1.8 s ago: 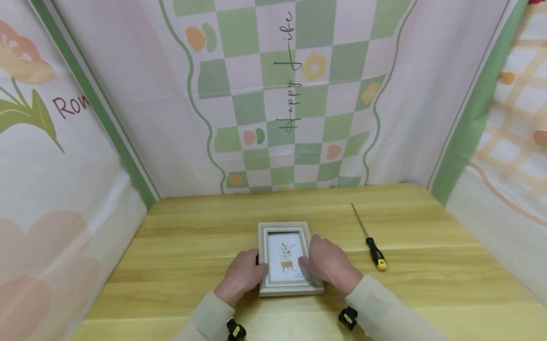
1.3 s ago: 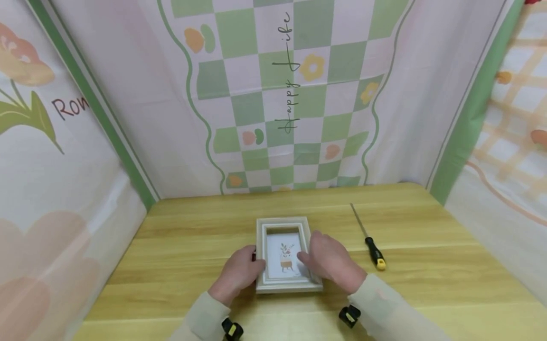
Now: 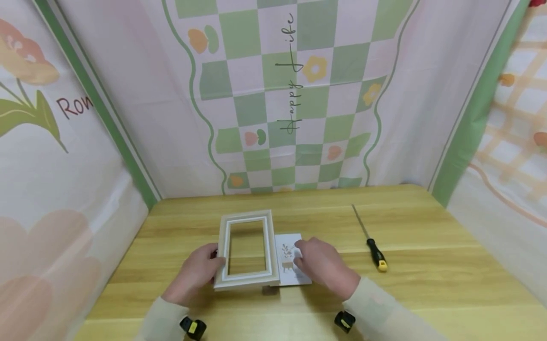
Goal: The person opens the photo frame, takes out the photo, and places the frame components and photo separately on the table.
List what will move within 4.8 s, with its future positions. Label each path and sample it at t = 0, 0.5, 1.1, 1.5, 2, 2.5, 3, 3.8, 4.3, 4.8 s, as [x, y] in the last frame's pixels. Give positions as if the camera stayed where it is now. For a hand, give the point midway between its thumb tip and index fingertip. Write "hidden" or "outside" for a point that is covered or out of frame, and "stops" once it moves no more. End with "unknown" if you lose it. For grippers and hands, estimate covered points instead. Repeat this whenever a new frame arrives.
white picture frame: [247, 248] [223, 253] [210, 255] [205, 256] [202, 256] stops
left hand: [237, 257] [214, 259] [200, 264] [194, 261] [189, 264] [186, 263] [184, 263] [240, 236] [271, 251] [283, 269]
right hand: [307, 254] [305, 263] [307, 271] [307, 272] [306, 272] [306, 272] [307, 272] [309, 261] [313, 257] [315, 261]

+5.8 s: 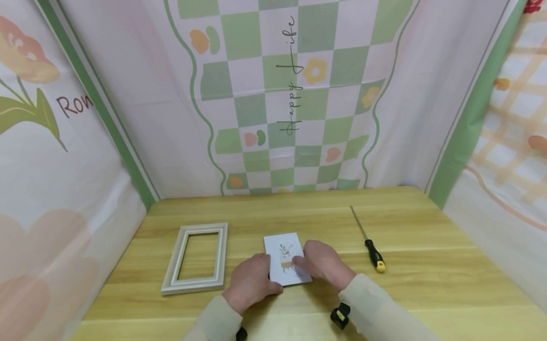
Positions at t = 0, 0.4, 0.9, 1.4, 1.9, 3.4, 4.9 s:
right hand: [312, 263] [312, 262] [310, 260] [308, 259] [312, 258] [309, 251] [309, 247]

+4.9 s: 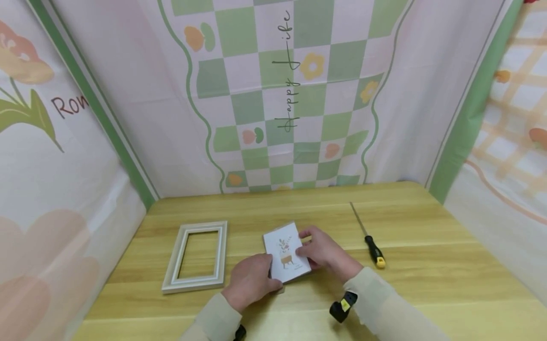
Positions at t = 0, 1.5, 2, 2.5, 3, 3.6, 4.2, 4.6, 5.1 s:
clear plastic pane: [286, 250] [313, 239] [336, 238] [335, 245] stops
left hand: [288, 281] [290, 272] [294, 267] [298, 269] [296, 272] stops
right hand: [309, 244] [342, 236] [363, 238] [366, 238] unknown

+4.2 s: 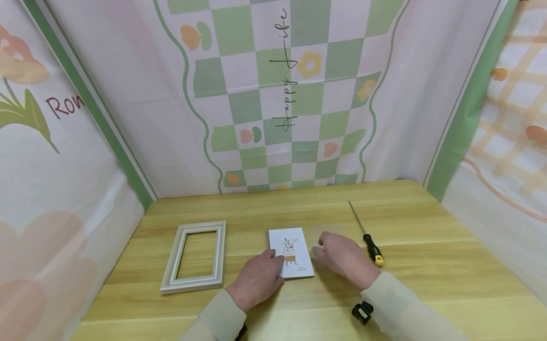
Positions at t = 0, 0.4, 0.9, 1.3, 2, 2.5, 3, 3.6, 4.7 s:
white photo with plant drawing: [290, 253] [290, 253] [290, 253] [289, 250] [269, 248] [260, 250] [251, 249] stops
left hand: [293, 271] [294, 272] [293, 273] [292, 271] [275, 263] [268, 264] [259, 268] [260, 262] [257, 269]
right hand: [330, 250] [319, 260] [317, 261] [319, 257] [299, 253] [294, 256] [297, 257] [287, 263] [291, 263]

